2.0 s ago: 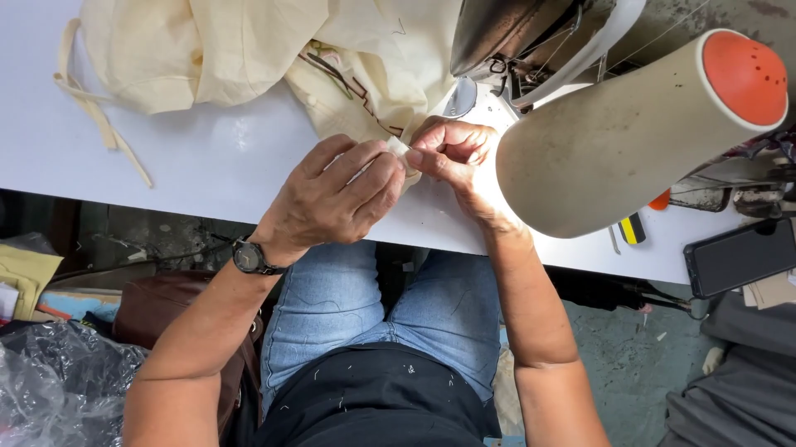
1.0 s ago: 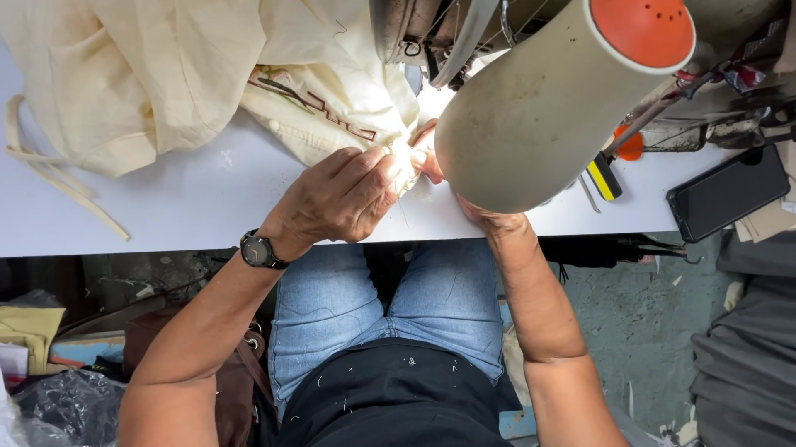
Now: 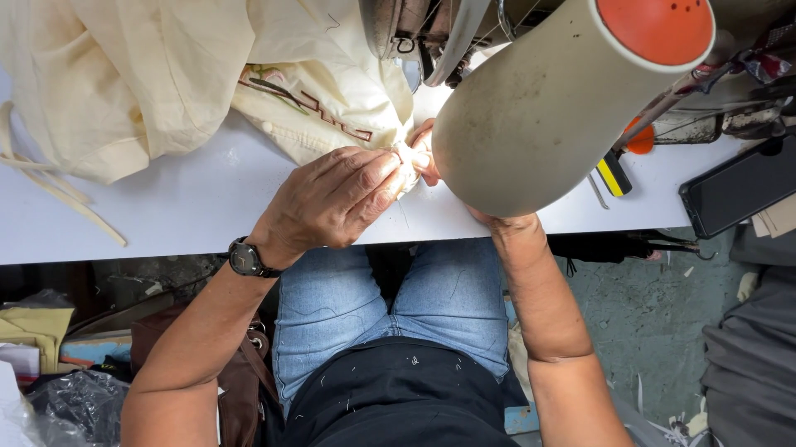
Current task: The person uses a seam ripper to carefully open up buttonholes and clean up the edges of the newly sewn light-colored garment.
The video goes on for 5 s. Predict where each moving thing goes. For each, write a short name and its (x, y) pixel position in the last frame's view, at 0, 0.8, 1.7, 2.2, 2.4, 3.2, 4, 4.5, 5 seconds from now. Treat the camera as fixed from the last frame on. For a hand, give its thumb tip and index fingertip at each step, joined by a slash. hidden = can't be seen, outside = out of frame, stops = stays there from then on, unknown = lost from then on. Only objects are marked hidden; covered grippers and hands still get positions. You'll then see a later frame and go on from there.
cream embroidered garment: (229, 72) (231, 73) (218, 83) (222, 90) (222, 92) (216, 76) (234, 91) (221, 89) (230, 91)
black-handled scissors: hidden hidden hidden hidden hidden (577, 214) (577, 214) (571, 240) (565, 262)
left hand: (394, 187)/(397, 171) (389, 188)/(397, 172) (390, 157)/(389, 156) (390, 165)/(388, 171) (394, 166)/(388, 172) (379, 167)/(377, 169) (395, 183)/(393, 181) (412, 164)/(409, 165) (418, 168)/(418, 167)
right hand: (467, 170)/(471, 178) (464, 175)/(468, 182) (413, 157)/(421, 168) (404, 160)/(413, 178) (403, 160)/(416, 182) (508, 388)/(389, 342) outside/(431, 415) (496, 181)/(480, 179) (513, 184)/(497, 215)

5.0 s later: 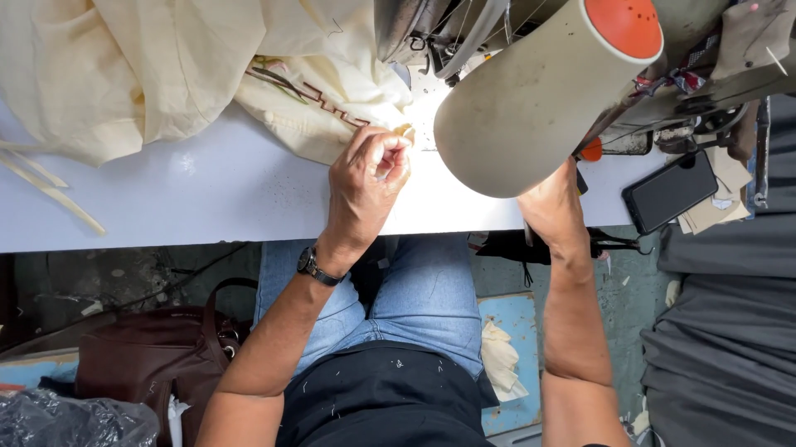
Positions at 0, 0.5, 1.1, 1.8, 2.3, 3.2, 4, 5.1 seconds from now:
cream embroidered garment: (231, 67) (235, 71) (237, 75) (239, 73) (241, 77) stops
black-handled scissors: (529, 232) (473, 254) (458, 245) (451, 248) (447, 246) (452, 247) (447, 248) (458, 248)
left hand: (401, 151)/(402, 149) (405, 151)/(406, 153) (407, 154)/(406, 157) (406, 155)/(405, 158) (406, 156)/(405, 157) (405, 155)/(405, 158) (407, 153)/(407, 155) (413, 176)/(407, 115)
right hand: (482, 170)/(468, 198) (453, 194)/(434, 216) (428, 195)/(423, 210) (427, 199)/(427, 210) (426, 195)/(432, 207) (426, 192)/(433, 205) (423, 195)/(431, 205) (429, 194)/(435, 210)

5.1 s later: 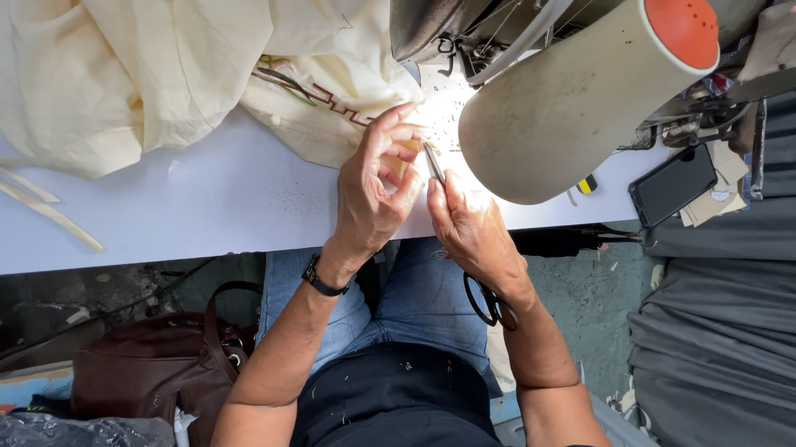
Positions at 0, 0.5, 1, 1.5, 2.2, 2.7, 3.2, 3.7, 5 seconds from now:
black-handled scissors: (465, 242) (471, 240) (468, 223) (465, 221) (458, 225) (459, 227) (471, 240) (470, 253) (460, 251)
left hand: (416, 168)/(410, 105) (410, 148)/(413, 114) (415, 155)/(419, 157) (416, 157)/(420, 155) (411, 152)/(410, 158) (413, 155)/(410, 163) (411, 158)/(409, 162) (414, 155)/(413, 160) (418, 158)/(415, 163)
right hand: (432, 186)/(437, 203) (443, 166)/(432, 160) (435, 146)/(449, 192) (431, 152)/(452, 198) (424, 150)/(436, 195) (427, 160)/(422, 163) (471, 166)/(452, 211) (436, 199)/(434, 221) (433, 194)/(437, 206)

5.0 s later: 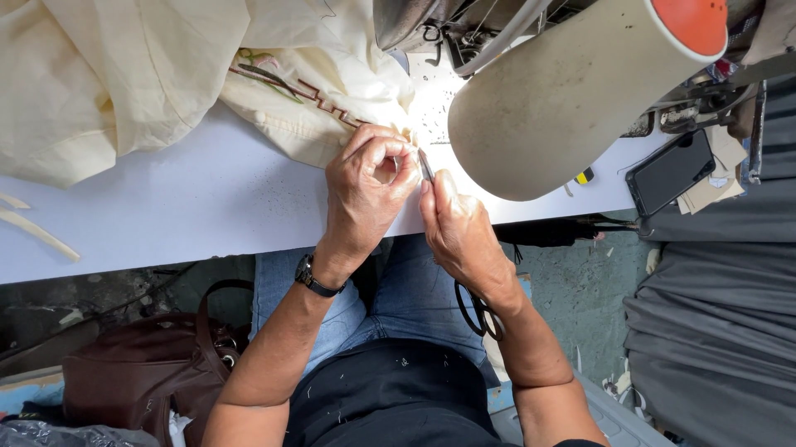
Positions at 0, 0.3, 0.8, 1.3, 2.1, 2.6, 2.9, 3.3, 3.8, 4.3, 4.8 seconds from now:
cream embroidered garment: (224, 71) (227, 72) (228, 73) (227, 73) (220, 68) (218, 70) (220, 68) (219, 66) (214, 59) (204, 52) (206, 56)
black-handled scissors: (454, 246) (452, 247) (451, 249) (460, 244) (451, 224) (457, 225) (460, 225) (463, 224) (510, 224) (540, 182) (540, 182)
left hand: (409, 152)/(406, 158) (409, 153)/(407, 159) (408, 155)/(406, 160) (413, 154)/(407, 162) (408, 148)/(409, 154) (402, 151)/(401, 158) (410, 151)/(410, 155) (399, 147)/(406, 148) (400, 140)/(412, 111) (392, 143)/(399, 115) (395, 142)/(395, 125)
right hand: (425, 189)/(430, 200) (424, 194)/(426, 207) (423, 190)/(428, 199) (437, 162)/(430, 164) (418, 146)/(419, 183) (421, 148)/(427, 180) (423, 147)/(434, 189) (425, 148)/(432, 181) (416, 145)/(425, 169) (406, 153)/(414, 138) (412, 148)/(418, 127)

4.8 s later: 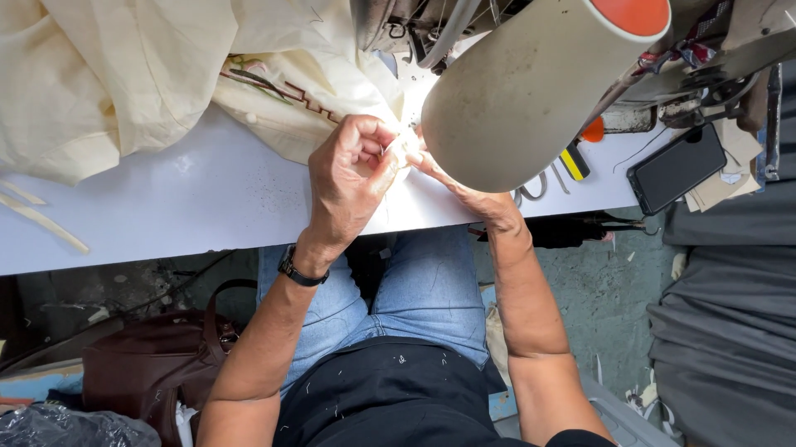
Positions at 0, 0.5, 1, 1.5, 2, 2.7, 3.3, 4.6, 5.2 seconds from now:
left hand: (393, 147)/(392, 131) (402, 147)/(402, 149) (402, 149)/(399, 150) (401, 154)/(396, 160) (401, 151)/(403, 150) (403, 152)/(402, 152) (402, 153)/(401, 155) (406, 153)/(410, 128) (398, 161)/(408, 153)
right hand: (412, 153)/(419, 132) (413, 153)/(417, 133) (412, 153)/(416, 136) (413, 151)/(416, 134) (415, 148)/(418, 133) (413, 147)/(415, 133) (415, 145)/(415, 133) (413, 145)/(412, 136) (427, 125)/(424, 118)

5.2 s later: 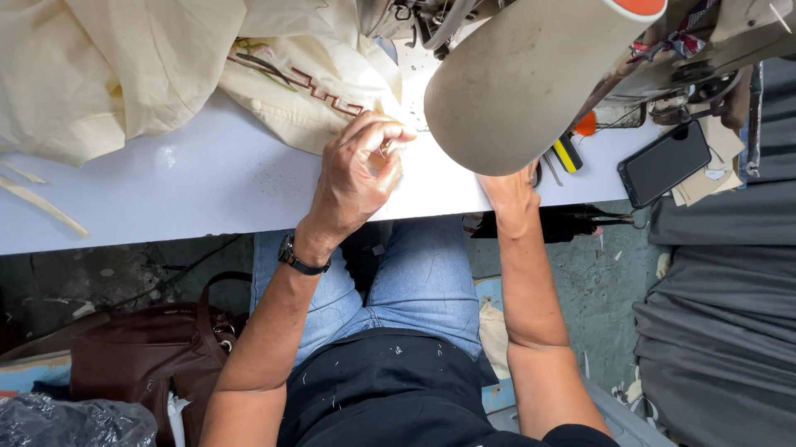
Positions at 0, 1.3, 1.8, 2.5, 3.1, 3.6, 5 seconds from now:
black-handled scissors: (531, 174) (505, 197) (492, 194) (490, 191) (490, 191) (546, 183) (534, 184)
left hand: (400, 148)/(411, 140) (398, 153)/(408, 139) (400, 155)/(408, 141) (399, 156)/(406, 142) (396, 160)/(403, 140) (389, 163)/(406, 132) (403, 164)/(405, 138)
right hand: (428, 115)/(425, 108) (458, 172)/(447, 163) (442, 172)/(436, 169) (438, 168)/(439, 178) (438, 174)/(449, 195) (436, 184)/(447, 167) (416, 156)/(420, 138)

